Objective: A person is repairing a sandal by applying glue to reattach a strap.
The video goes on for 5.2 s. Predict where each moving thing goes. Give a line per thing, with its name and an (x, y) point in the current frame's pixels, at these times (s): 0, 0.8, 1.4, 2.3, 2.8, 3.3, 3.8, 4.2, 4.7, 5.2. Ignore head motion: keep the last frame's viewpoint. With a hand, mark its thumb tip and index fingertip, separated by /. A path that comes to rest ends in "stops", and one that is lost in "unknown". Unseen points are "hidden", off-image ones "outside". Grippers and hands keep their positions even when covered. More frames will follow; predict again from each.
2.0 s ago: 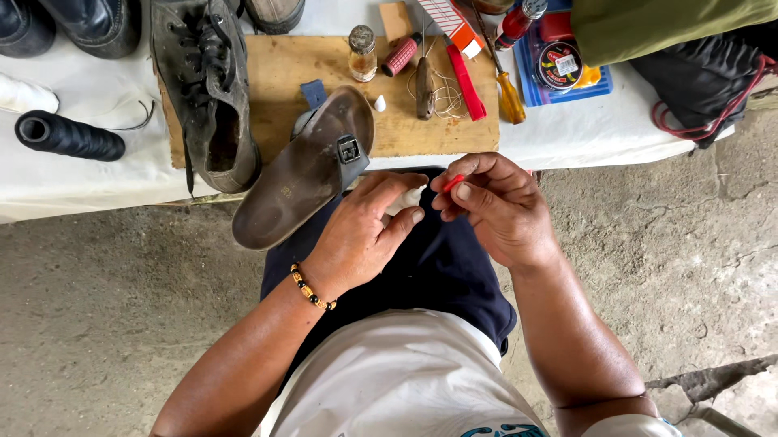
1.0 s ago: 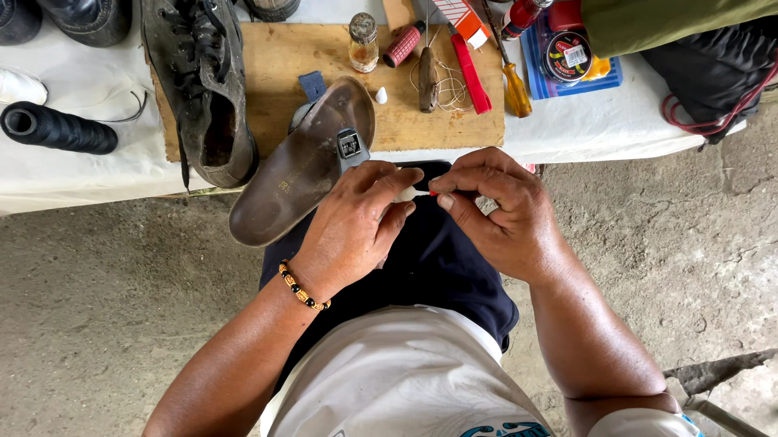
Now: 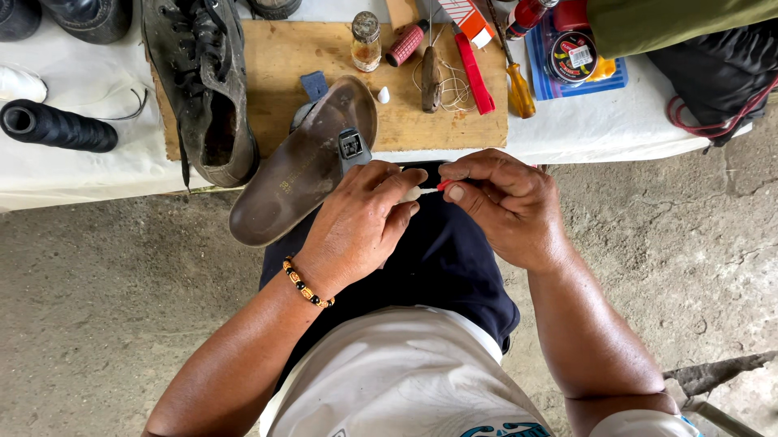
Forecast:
small red pin: (444, 186) (457, 180) (451, 178) (452, 172) (450, 173) (455, 174) (453, 174) (459, 173) (447, 182) (452, 178)
left hand: (415, 201)/(424, 177) (424, 207)/(431, 177) (422, 206)/(429, 175) (431, 209)/(437, 176) (429, 206)/(439, 180) (425, 201)/(440, 179) (429, 200)/(439, 179) (430, 198)/(442, 178) (421, 202)/(429, 185) (424, 197)/(435, 176)
right hand: (450, 182)/(449, 168) (471, 178)/(451, 168) (462, 178)/(451, 164) (459, 168)/(458, 157) (453, 177)/(454, 161) (454, 175)/(453, 159) (452, 172)/(448, 159) (466, 170)/(463, 159) (455, 176)/(451, 168) (461, 177)/(456, 165)

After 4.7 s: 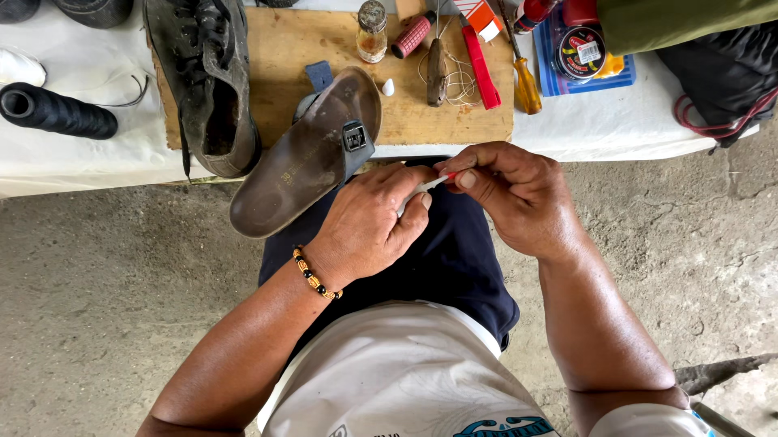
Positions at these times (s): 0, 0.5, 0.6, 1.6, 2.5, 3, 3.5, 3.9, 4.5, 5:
small white glue bottle: (412, 195) (411, 192) (413, 192) (416, 190) (419, 195) (421, 196) (419, 192) (419, 192) (427, 186) (429, 187)
small red pin: (451, 177) (457, 172) (457, 171) (458, 182) (468, 195) (478, 194) (461, 189) (451, 189) (454, 182) (445, 183)
left hand: (424, 197)/(432, 179) (428, 192)/(439, 170) (430, 195)/(443, 169) (431, 198)/(452, 175) (434, 203)/(452, 177) (437, 204)/(456, 175) (431, 199)/(449, 170) (428, 197)/(447, 172) (436, 194)/(439, 176) (435, 194)/(438, 176)
right hand: (460, 171)/(455, 163) (466, 172)/(461, 160) (465, 175)/(462, 161) (465, 185)/(458, 169) (481, 193)/(462, 182) (487, 194)/(468, 184) (475, 193)/(475, 173) (462, 187)/(462, 178) (457, 186)/(451, 169) (449, 182)/(446, 172)

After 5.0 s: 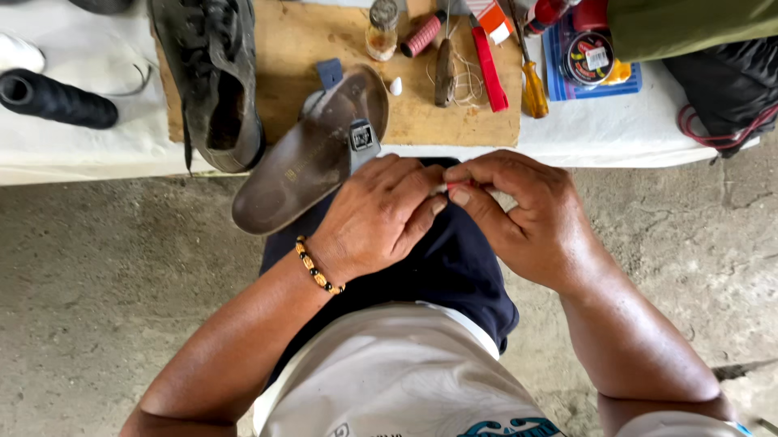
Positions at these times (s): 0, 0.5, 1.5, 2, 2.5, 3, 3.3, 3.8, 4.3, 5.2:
small white glue bottle: (435, 189) (427, 188) (430, 170) (422, 159) (411, 145) (391, 151) (395, 153) (396, 157) stops
small red pin: (452, 186) (455, 176) hidden hidden (523, 97) (559, 123) (558, 118) (557, 114) (552, 112) (538, 73)
left hand: (442, 196)/(445, 178) (445, 195)/(454, 169) (438, 180)/(433, 181) (426, 172)/(428, 168) (411, 154)/(433, 129) (405, 158)/(420, 124) (410, 158)/(423, 124) (407, 163)/(422, 131) (407, 162)/(419, 134) (412, 163)/(420, 142)
right hand: (457, 185)/(454, 175) (460, 181)/(460, 166) (442, 162)/(465, 169) (454, 139)/(476, 141) (522, 105)/(519, 97) (557, 130)/(560, 120) (560, 124)/(562, 114) (553, 119)/(559, 112) (551, 118)/(556, 110) (549, 72)/(542, 74)

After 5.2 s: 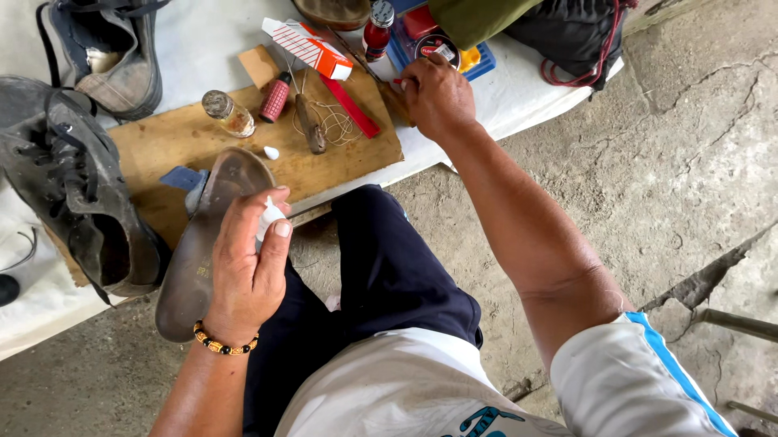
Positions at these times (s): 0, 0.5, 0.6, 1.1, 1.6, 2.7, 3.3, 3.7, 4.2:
brown sandal with gray buckle strap: (213, 240) (213, 240) (213, 240) (213, 240) (217, 224) (227, 236) (228, 237) (230, 233) (230, 230)
small white glue bottle: (269, 222) (278, 221) (282, 221) (280, 235) (287, 192) (232, 161) (218, 171) (224, 170) (229, 158)
left hand: (280, 224)/(285, 200) (294, 219)/(292, 188) (297, 219)/(291, 190) (297, 232)/(271, 206) (202, 199)/(158, 166) (189, 170)/(204, 194) (186, 168)/(199, 194) (187, 168)/(188, 203) (186, 168)/(188, 201)
right hand: (409, 78)/(407, 80) (392, 125)/(383, 118) (368, 173)/(357, 156) (290, 245)/(287, 209) (288, 207)/(287, 178) (230, 168)/(215, 172) (220, 164)/(215, 176) (228, 151)/(230, 161) (251, 140)/(232, 146)

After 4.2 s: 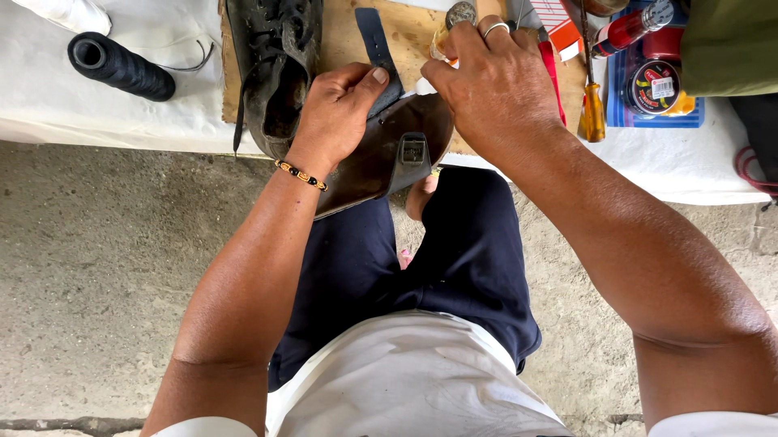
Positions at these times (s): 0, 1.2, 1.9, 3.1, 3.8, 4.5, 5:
small white glue bottle: (428, 85) (424, 84) (481, 119) (470, 143) (467, 142) (462, 140) (461, 139)
left hand: (383, 72)/(367, 104) (375, 67)/(362, 97) (381, 71)/(359, 102) (380, 144)/(400, 99) (382, 143)/(396, 102) (378, 145)/(393, 109) (376, 146)/(390, 108)
right hand: (458, 79)/(441, 75) (467, 73)/(444, 78) (479, 136)/(484, 107) (444, 139)/(456, 133) (441, 138)/(451, 136) stops

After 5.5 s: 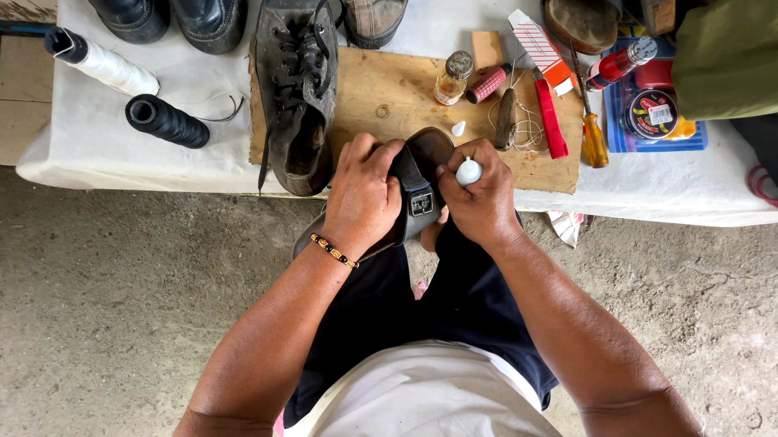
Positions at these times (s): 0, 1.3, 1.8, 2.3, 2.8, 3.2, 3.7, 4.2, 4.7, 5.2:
small white glue bottle: (468, 172) (466, 173) (466, 172) (467, 172) (472, 167) (474, 168) (476, 171) (478, 172) (485, 161) (483, 163)
left hand: (389, 179)/(400, 145) (386, 180)/(399, 145) (387, 180)/(400, 145) (386, 180)/(399, 145) (378, 171)/(405, 129) (363, 171)/(385, 141) (368, 188)/(377, 164) (372, 188)/(377, 158) (398, 172)/(391, 119) (399, 126)/(404, 124)

